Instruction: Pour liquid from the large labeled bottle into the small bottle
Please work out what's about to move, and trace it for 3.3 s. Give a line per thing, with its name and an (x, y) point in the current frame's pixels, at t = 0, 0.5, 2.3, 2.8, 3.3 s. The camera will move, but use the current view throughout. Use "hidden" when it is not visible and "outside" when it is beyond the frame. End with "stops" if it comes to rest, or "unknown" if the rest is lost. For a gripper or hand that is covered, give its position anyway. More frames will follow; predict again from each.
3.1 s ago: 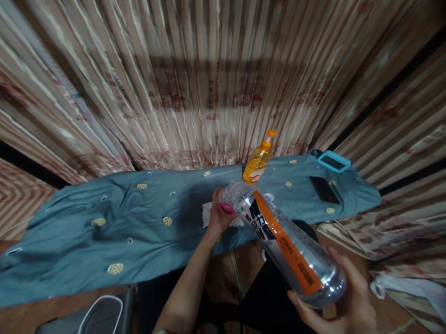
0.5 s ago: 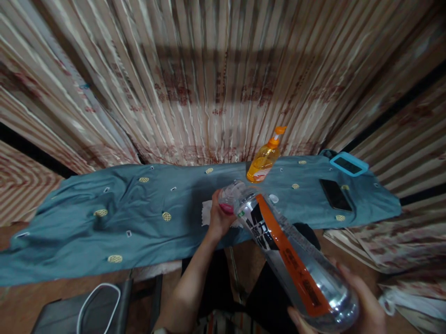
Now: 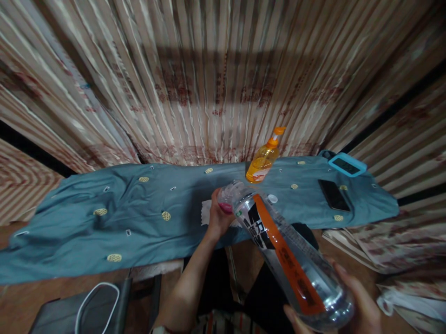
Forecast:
large clear bottle with orange label: (290, 260) hidden hidden (299, 255) (299, 258)

